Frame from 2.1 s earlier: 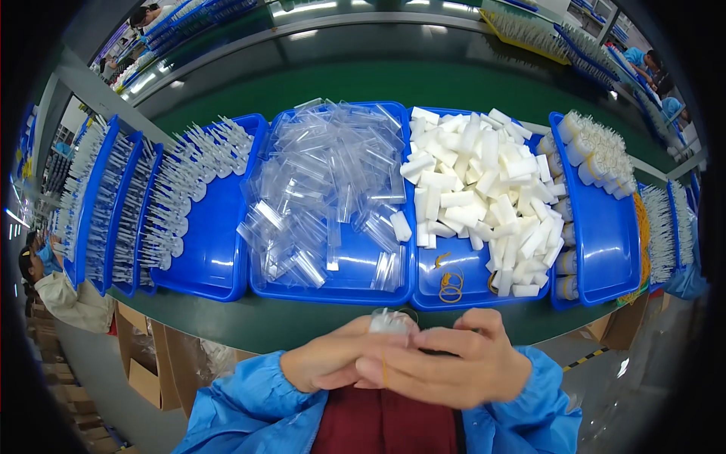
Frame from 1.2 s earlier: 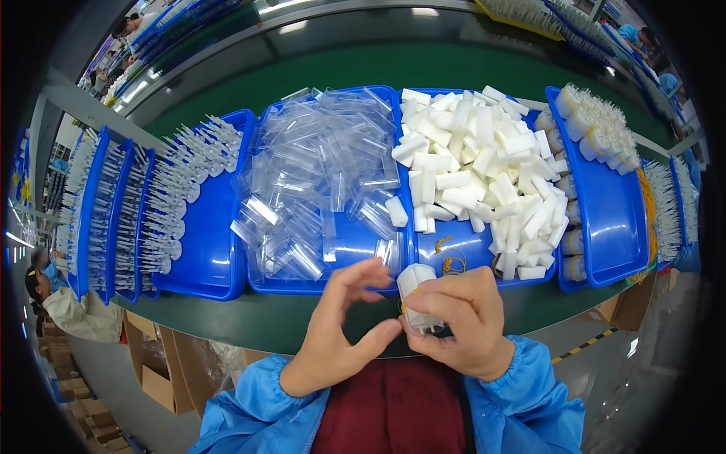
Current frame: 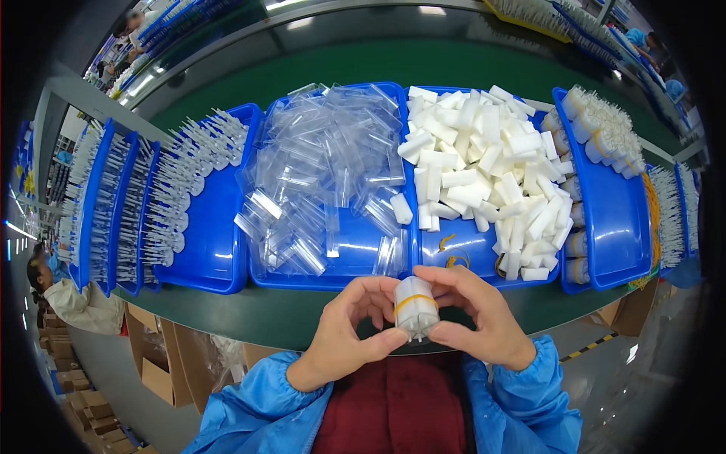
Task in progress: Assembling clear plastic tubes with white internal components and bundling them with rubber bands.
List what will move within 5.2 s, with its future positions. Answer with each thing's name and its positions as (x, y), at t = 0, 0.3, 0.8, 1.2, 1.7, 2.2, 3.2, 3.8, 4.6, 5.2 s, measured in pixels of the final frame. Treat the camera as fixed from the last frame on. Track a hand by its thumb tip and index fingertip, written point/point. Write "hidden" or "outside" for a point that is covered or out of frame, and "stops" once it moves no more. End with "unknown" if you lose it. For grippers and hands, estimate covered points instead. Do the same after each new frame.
bundle of white foam pieces in clear sleeves: (415, 308) (417, 317) (414, 322) (410, 323) (585, 202) (598, 142) hidden hidden hidden hidden
yellow rubber band: (415, 300) (407, 331) (414, 319) (411, 315) (580, 200) hidden hidden hidden hidden hidden
white pronged plastic holder: hidden hidden hidden hidden hidden hidden hidden (188, 192) (361, 291) (398, 295)
white foam piece: hidden hidden hidden hidden hidden hidden hidden (478, 265) (443, 266) (412, 302)
left hand: (404, 342)/(394, 283) (402, 352)/(415, 298) (399, 353)/(403, 287) (393, 350)/(398, 289) (397, 343)/(394, 280) (385, 329)/(385, 285) (231, 246)/(225, 232) (200, 202)/(201, 191) (352, 318)/(361, 304) (387, 316)/(392, 301)
right hand: (429, 329)/(425, 263) (439, 292)/(413, 301) (432, 316)/(428, 279) (415, 357)/(422, 286) (582, 216)/(604, 178) (587, 155)/(594, 129) (484, 237)/(478, 224) (490, 267)/(483, 255) (449, 271)/(435, 241) (427, 294)/(418, 262)

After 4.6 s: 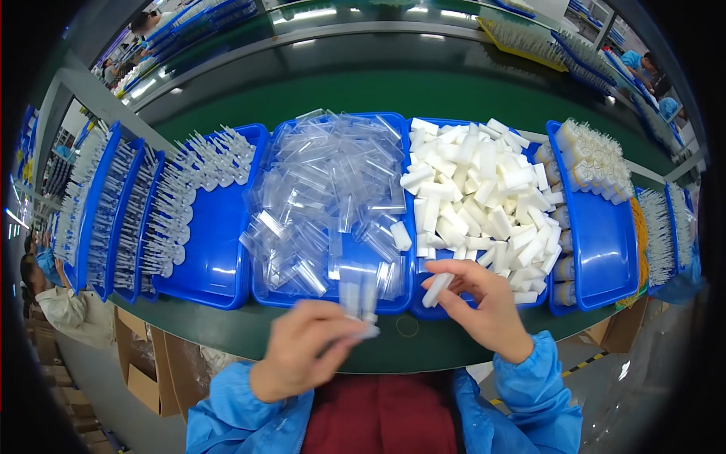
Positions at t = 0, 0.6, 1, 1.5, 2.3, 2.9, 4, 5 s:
white pronged plastic holder: (360, 312) (394, 316) (376, 311) (384, 305) (401, 320) (402, 327) (398, 320) (373, 315)
white foam piece: (437, 289) (408, 323) (388, 310) hidden hidden hidden hidden hidden
white foam piece: hidden hidden hidden (400, 306) (416, 303) (410, 326) hidden hidden
left hand: (351, 337)/(360, 324) (384, 336)/(390, 322) (369, 334)/(373, 328) (375, 330)/(383, 322) (381, 360)/(403, 340) (389, 347)/(386, 333) (379, 358)/(404, 340) (367, 337)/(364, 330)
right hand: (443, 294)/(429, 267) (422, 315)/(415, 286) (446, 259)/(435, 239) (390, 324)/(399, 283) (428, 293)/(428, 280) (414, 327)/(407, 305) (433, 288)/(431, 266) (400, 304)/(394, 286)

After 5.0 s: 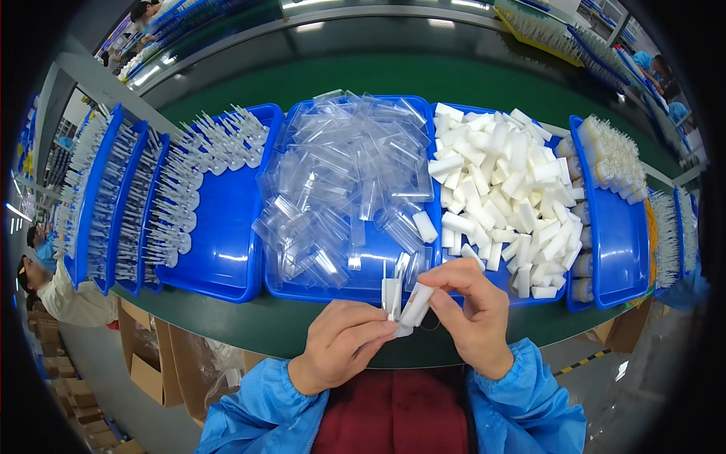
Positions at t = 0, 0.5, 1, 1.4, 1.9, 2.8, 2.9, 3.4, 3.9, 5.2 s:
white pronged plastic holder: (398, 309) (396, 304) (406, 308) (412, 311) (419, 319) (405, 305) (409, 305) (424, 309) (435, 323) (411, 310)
white foam piece: hidden hidden (465, 254) (423, 303) (423, 320) hidden hidden hidden hidden hidden
white foam piece: hidden hidden hidden hidden hidden (472, 271) (462, 287) (472, 275) (465, 278) hidden
left hand: (389, 332)/(391, 325) (383, 330)/(389, 322) (389, 339)/(404, 330) (390, 341)/(414, 336) (401, 341)/(404, 322) (387, 337)/(407, 323) (392, 337)/(412, 324) (402, 348)/(432, 333) (410, 360)/(435, 347) (402, 334)/(404, 303)
right hand: (429, 299)/(423, 279) (436, 289)/(421, 269) (468, 254)/(463, 226) (438, 293)/(431, 277) (430, 323)/(424, 302) (480, 283)/(483, 270) (467, 300)/(477, 285) (462, 281)/(465, 238) (461, 275)/(461, 253) (438, 318)/(437, 302)

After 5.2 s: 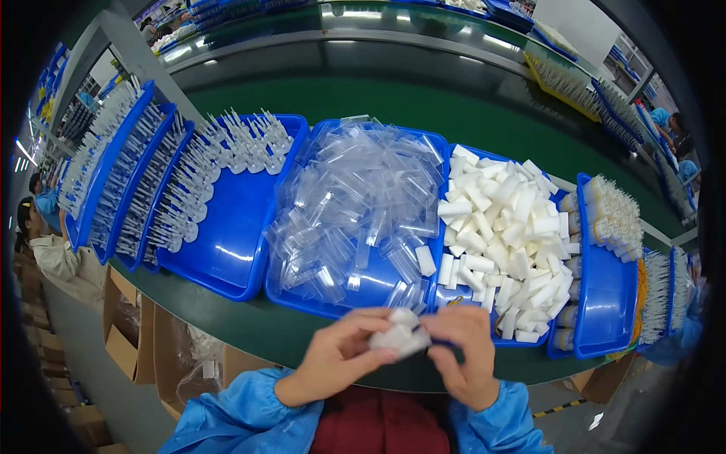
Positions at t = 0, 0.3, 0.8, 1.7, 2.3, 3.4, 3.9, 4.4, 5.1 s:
white pronged plastic holder: (400, 335) (346, 290) (368, 305) (395, 324) (414, 324) (363, 313) (389, 314) (406, 322) (402, 322)
clear plastic sleeve: hidden hidden (427, 288) (427, 340) (421, 331) hidden hidden hidden hidden
clear plastic sleeve: hidden hidden hidden hidden hidden hidden (460, 279) (446, 322) (424, 327)
left hand: (389, 356)/(394, 327) (339, 314)/(337, 287) (361, 328)/(366, 301) (392, 338)/(397, 321) (390, 347)/(403, 315) (345, 332)/(353, 298) (374, 338)/(380, 305) (395, 342)/(406, 316) (395, 338)/(407, 312)
right hand: (424, 346)/(426, 331) (397, 305)/(392, 293) (420, 291)/(438, 258) (410, 343)/(444, 321) (432, 327)/(456, 304) (427, 318)/(412, 300) (447, 301)/(457, 256) (433, 332)/(455, 309) (421, 332)/(435, 310)

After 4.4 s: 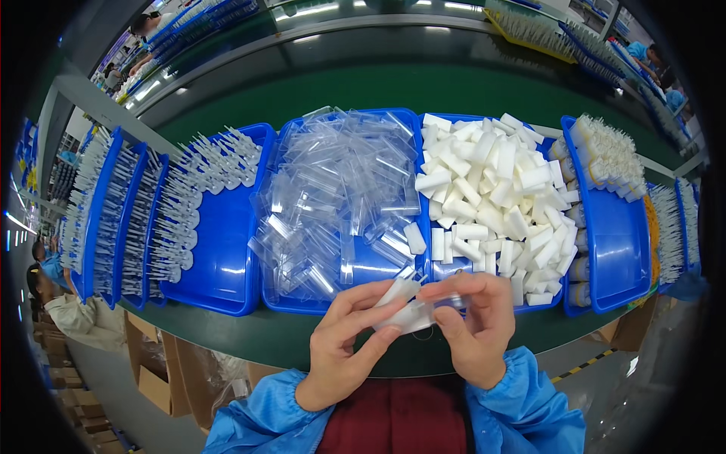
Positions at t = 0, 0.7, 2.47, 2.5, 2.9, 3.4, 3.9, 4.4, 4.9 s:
white pronged plastic holder: (403, 308) (401, 307) (352, 310) (357, 310) (389, 313) (404, 313) (400, 311) (398, 303) (418, 309)
clear plastic sleeve: (442, 301) (423, 310) hidden hidden hidden hidden hidden hidden hidden
clear plastic sleeve: hidden hidden (393, 285) (395, 286) (420, 290) (446, 298) (437, 313) (424, 296) (426, 314)
left hand: (395, 329)/(401, 302) (397, 325)/(403, 297) (346, 332)/(338, 303) (350, 332)/(342, 303) (380, 335)/(381, 308) (393, 336)/(396, 311) (398, 328)/(399, 311) (389, 320)/(383, 291) (403, 324)/(392, 290)
right hand: (430, 314)/(449, 286) (421, 315)/(431, 290) (408, 266)/(397, 225) (413, 267)/(405, 223) (412, 307)/(422, 259) (417, 308)/(446, 285) (410, 315)/(437, 299) (405, 316)/(437, 252) (407, 333)/(429, 269)

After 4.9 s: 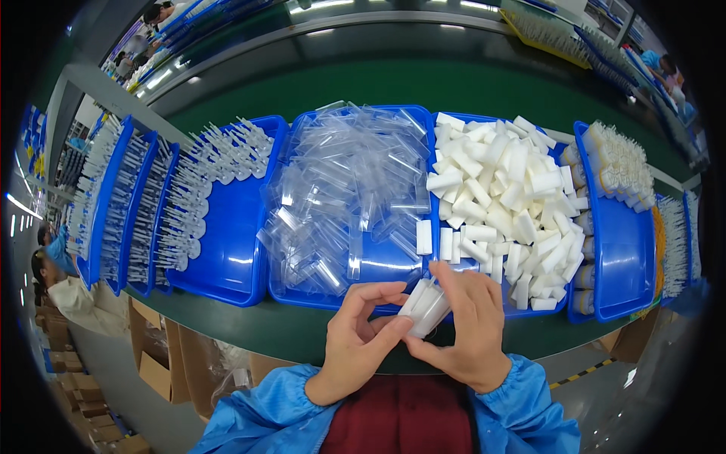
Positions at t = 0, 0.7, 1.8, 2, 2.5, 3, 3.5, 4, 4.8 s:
white pronged plastic holder: (424, 309) (424, 313) (390, 310) (403, 311) (417, 314) (410, 306) (415, 297) (429, 318) (407, 308)
clear plastic sleeve: hidden hidden (431, 278) (440, 287) (458, 309) (437, 303) (422, 300) hidden hidden
left hand: (408, 323)/(399, 288) (418, 338)/(424, 312) (384, 331)/(387, 302) (394, 333)/(399, 304) (406, 329)/(413, 306) (408, 322)/(411, 298) (412, 336)/(408, 279) (411, 320)/(416, 300) (401, 328)/(402, 302)
right hand: (411, 331)/(438, 269) (435, 327)/(455, 303) (424, 285)/(444, 237) (417, 300)/(442, 268) (425, 308)/(466, 292) (411, 303)/(442, 286) (409, 319)/(435, 253) (413, 344)/(438, 290) (487, 287)/(493, 257)

